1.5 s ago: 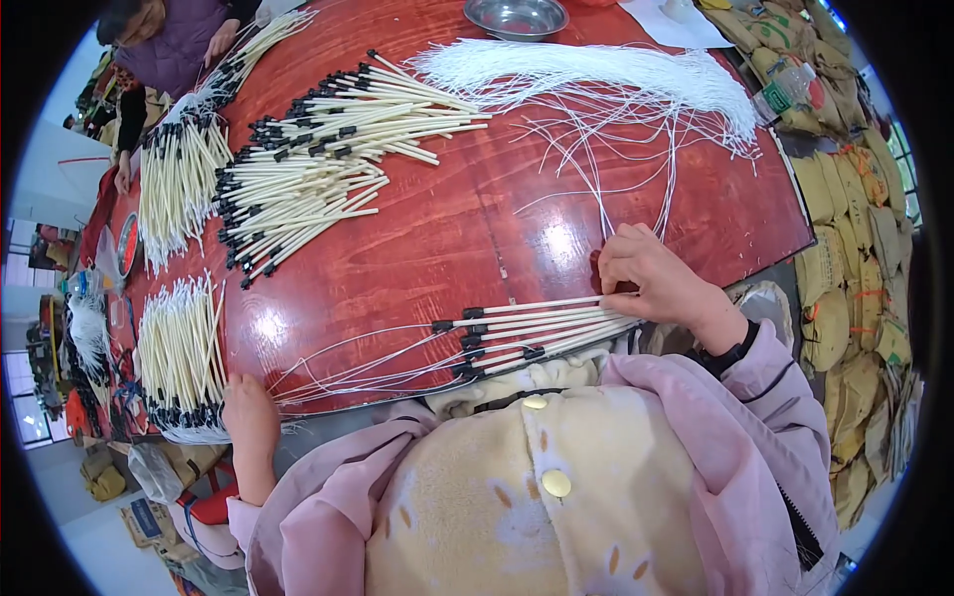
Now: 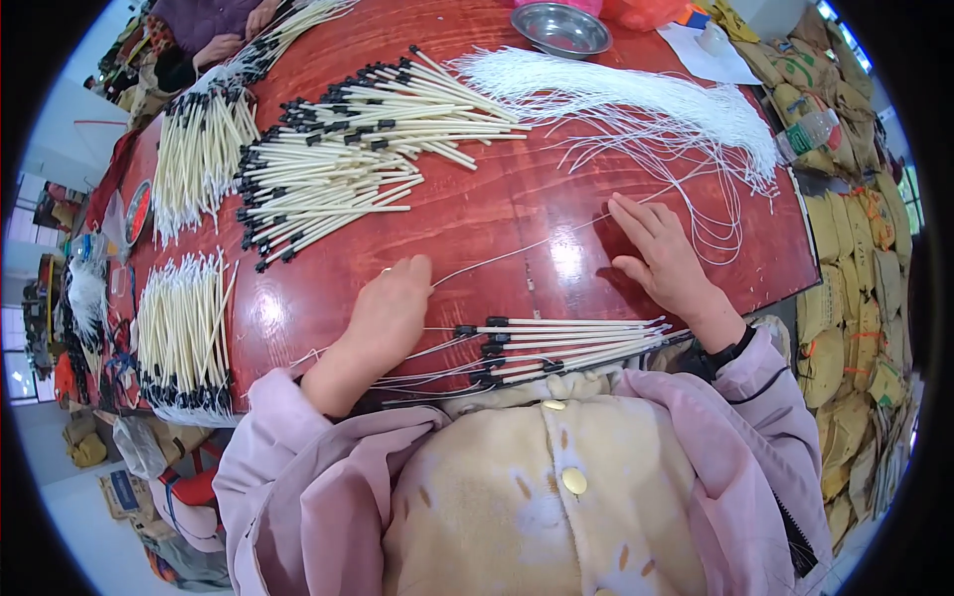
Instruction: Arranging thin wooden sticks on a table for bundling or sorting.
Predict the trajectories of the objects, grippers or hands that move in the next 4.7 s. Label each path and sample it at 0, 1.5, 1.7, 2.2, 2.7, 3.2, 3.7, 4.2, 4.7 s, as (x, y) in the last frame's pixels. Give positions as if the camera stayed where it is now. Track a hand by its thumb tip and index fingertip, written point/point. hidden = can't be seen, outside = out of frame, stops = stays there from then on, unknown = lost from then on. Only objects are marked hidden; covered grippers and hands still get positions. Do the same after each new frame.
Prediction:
cream stick with black tip: hidden (300, 335) (308, 352) (331, 327) (357, 310) (323, 308) (305, 346) (306, 341) (443, 270)
white string: (544, 241) (519, 259) (519, 259) (519, 259) (519, 259) (519, 259) (504, 264) (505, 263) (608, 213)
left hand: (424, 289)/(417, 280) (329, 311)/(331, 301) (337, 330)/(340, 320) (359, 300)/(351, 288) (378, 289)/(372, 282) (360, 277)/(341, 272) (340, 318)/(342, 310) (346, 317)/(347, 306) (511, 270)/(513, 257)
right hand: (618, 264)/(614, 204) (590, 302)/(584, 233) (586, 305)/(583, 233) (576, 305)/(580, 231) (565, 313)/(573, 245) (575, 305)/(581, 234) (575, 306)/(580, 232) (573, 308)/(583, 234) (541, 319)/(536, 237)

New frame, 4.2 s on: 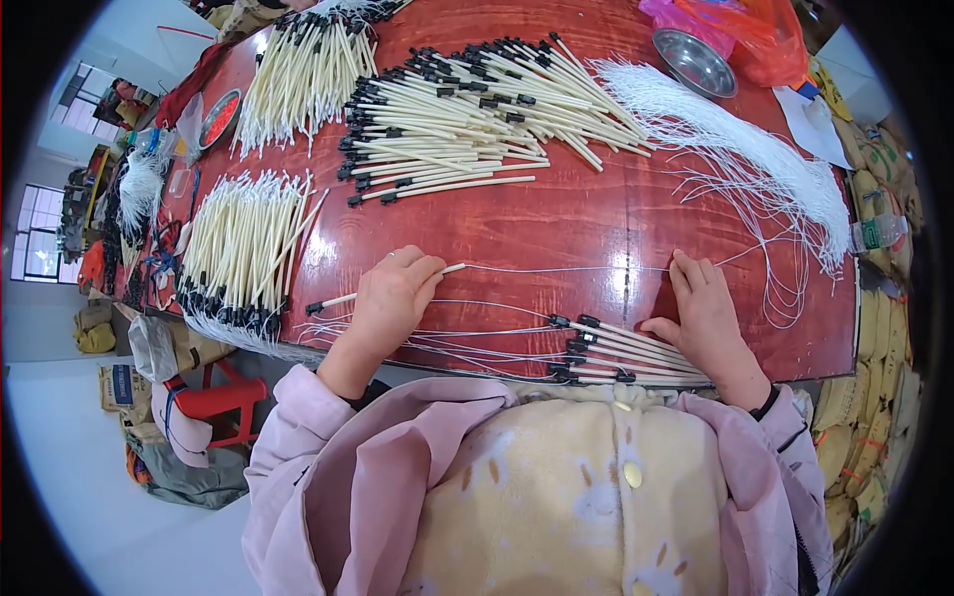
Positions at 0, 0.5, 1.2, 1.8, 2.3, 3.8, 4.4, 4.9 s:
cream stick with black tip: (386, 288) (543, 257) (545, 265) (631, 342) hidden hidden hidden hidden
cream stick with black tip: hidden hidden hidden hidden hidden (457, 194) (386, 307) (394, 299)
white string: (596, 268) (705, 251) (707, 254) (471, 300) hidden hidden hidden hidden
white string: hidden hidden hidden (664, 306) (666, 254) (598, 260) stops
left hand: (437, 275)/(440, 265) (606, 277)/(610, 265) (427, 266)/(417, 263) (407, 269)/(393, 245) (575, 282)/(583, 272) (505, 189)/(508, 176) (428, 281)/(426, 274) (436, 272)/(434, 267)
right hand: (649, 330)/(676, 264) (619, 331)/(638, 253) (612, 269)/(618, 266) (693, 338)/(699, 335) (725, 278)/(727, 237) (670, 321)/(673, 260) (668, 317)/(674, 260) (664, 316)/(675, 259)

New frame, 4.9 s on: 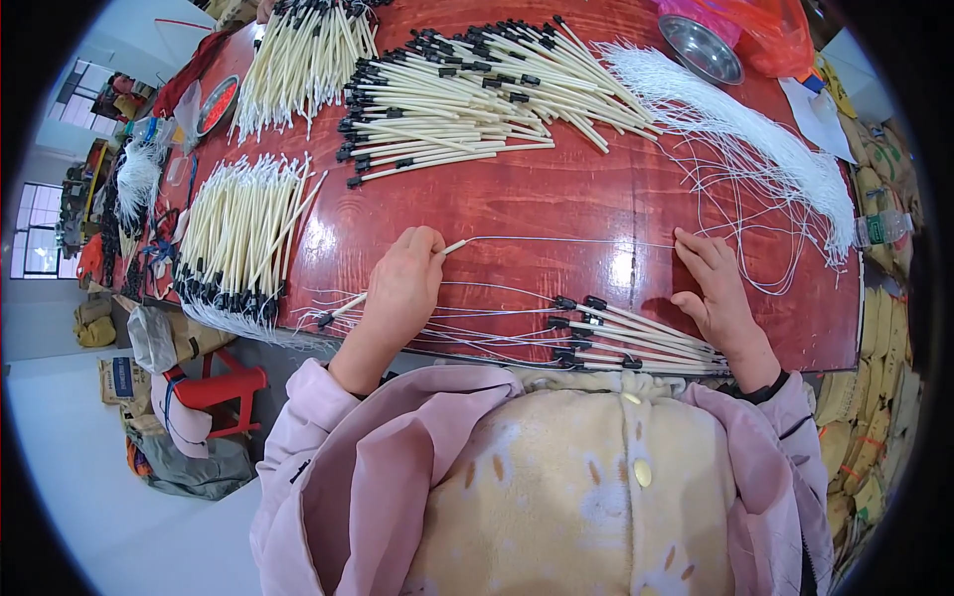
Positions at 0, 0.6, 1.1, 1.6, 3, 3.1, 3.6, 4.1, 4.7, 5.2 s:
cream stick with black tip: (394, 282) (557, 237) (555, 237) (633, 324) hidden hidden hidden hidden hidden hidden
cream stick with black tip: hidden hidden hidden hidden hidden hidden hidden hidden (422, 175) (376, 243)
white string: (604, 241) (690, 217) (698, 205) (409, 303) hidden hidden hidden hidden hidden hidden
white string: hidden hidden hidden hidden (601, 244) (598, 240) (585, 242) (580, 244) (592, 245) (592, 245)
left hand: (437, 254)/(435, 249) (621, 266)/(627, 249) (476, 244)/(466, 235) (267, 289)/(262, 283) (503, 245)/(500, 238) (488, 238)/(482, 233) (467, 234)/(459, 232) (469, 246)/(464, 242) (470, 164)/(469, 153) (428, 228)/(431, 219)
right hand: (670, 301)/(681, 244) (640, 301)/(649, 227) (625, 252)/(629, 244) (697, 333)/(707, 327) (654, 312)/(669, 246) stops

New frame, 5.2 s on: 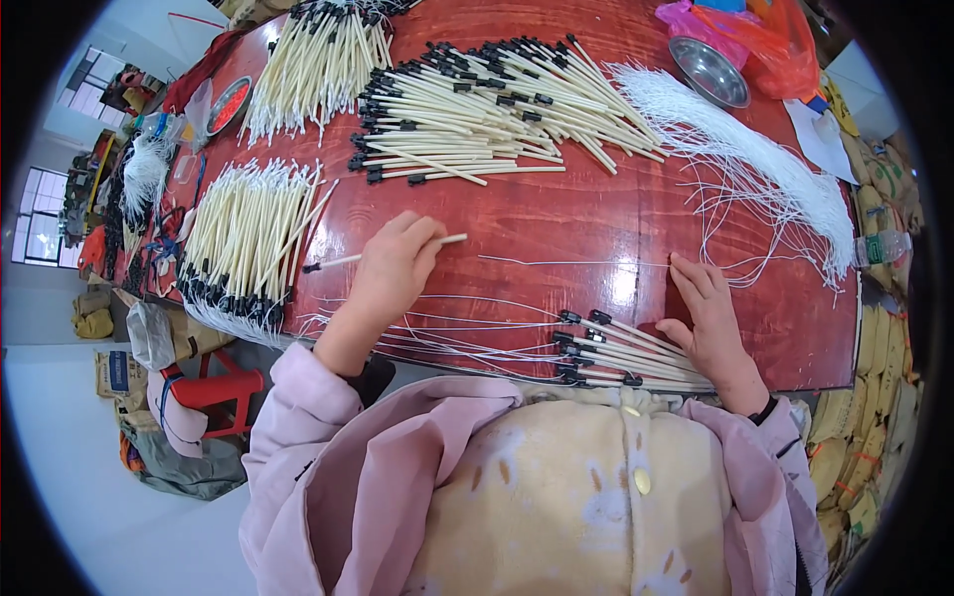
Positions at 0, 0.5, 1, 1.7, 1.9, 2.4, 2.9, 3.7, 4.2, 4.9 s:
cream stick with black tip: (386, 253) (395, 260) (405, 266) (553, 250) stops
white string: (596, 264) (600, 262) (601, 263) (722, 282) (654, 264) (634, 268) (640, 263) (642, 257) (642, 255) (648, 249)
right hand: (659, 326)/(677, 265) (655, 326)/(676, 268) (656, 327)/(676, 265) (642, 320)/(657, 254) (654, 306)/(664, 244) (647, 312)/(644, 258) (639, 332)/(646, 269) (637, 323)/(644, 262) (639, 317)/(645, 265) (646, 275)/(651, 238)

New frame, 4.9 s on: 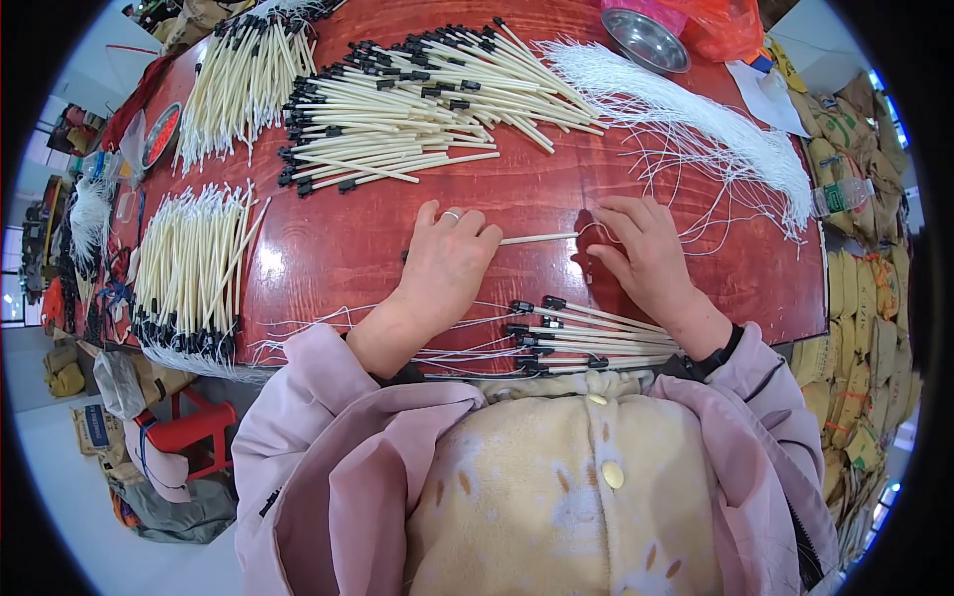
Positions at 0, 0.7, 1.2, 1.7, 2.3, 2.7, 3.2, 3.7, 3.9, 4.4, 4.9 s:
cream stick with black tip: (498, 243) (500, 242) (499, 241) (497, 243) (490, 239) (493, 227) (583, 303) (606, 322) hidden hidden hidden
white string: (596, 225) (595, 236) (589, 231) (416, 272) (416, 241) (416, 219) (362, 298) (433, 293) hidden hidden hidden
white string: hidden hidden hidden hidden hidden hidden hidden hidden (692, 239) (667, 256) (635, 244)
left hand: (474, 253)/(486, 242) (477, 253)/(488, 243) (478, 247)/(486, 239) (416, 265)/(400, 249) (432, 251)/(413, 245) (424, 227)/(414, 206) (202, 290)/(185, 272) (427, 250)/(421, 223) (613, 253)/(622, 239) (633, 270)/(643, 263) (568, 216)/(560, 211)
right hand: (597, 252)/(599, 213) (598, 257)/(601, 222) (576, 298)/(586, 221) (574, 259)/(565, 210) (552, 241)/(557, 237) (556, 246)/(561, 242) (661, 310)/(667, 305) (675, 302)/(682, 283) (675, 295)/(680, 272) (664, 318)/(680, 274) (664, 316)/(680, 260)

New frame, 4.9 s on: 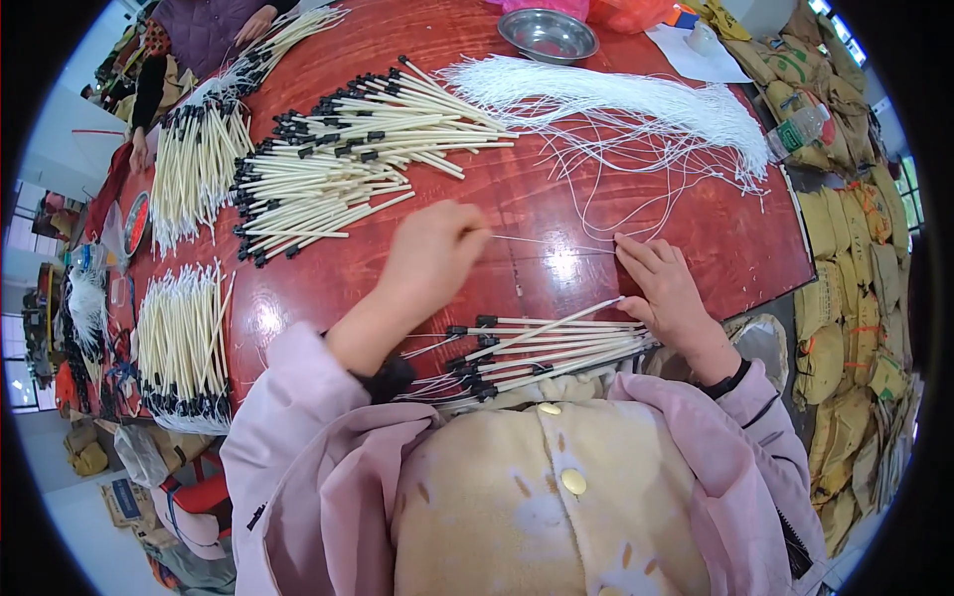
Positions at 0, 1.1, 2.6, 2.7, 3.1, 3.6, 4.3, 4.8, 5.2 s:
cream stick with black tip: hidden (313, 234) hidden hidden (315, 323) (416, 263) (436, 276) (537, 334) (537, 334)
white string: (566, 244) (498, 257) (497, 250) (497, 251) (499, 249) (514, 193) (356, 296) (347, 359) hidden
white string: hidden hidden hidden hidden hidden hidden hidden (562, 223) (555, 191)
left hand: (486, 236)/(479, 233) (329, 231)/(336, 217) unknown
right hand: (614, 309)/(624, 248) (575, 280)/(582, 224) (571, 276)/(578, 225) (572, 277)/(578, 225) (572, 277)/(577, 224) (521, 299)/(513, 232) (509, 258)/(509, 256) (609, 320)/(608, 301) (556, 276)/(551, 232)

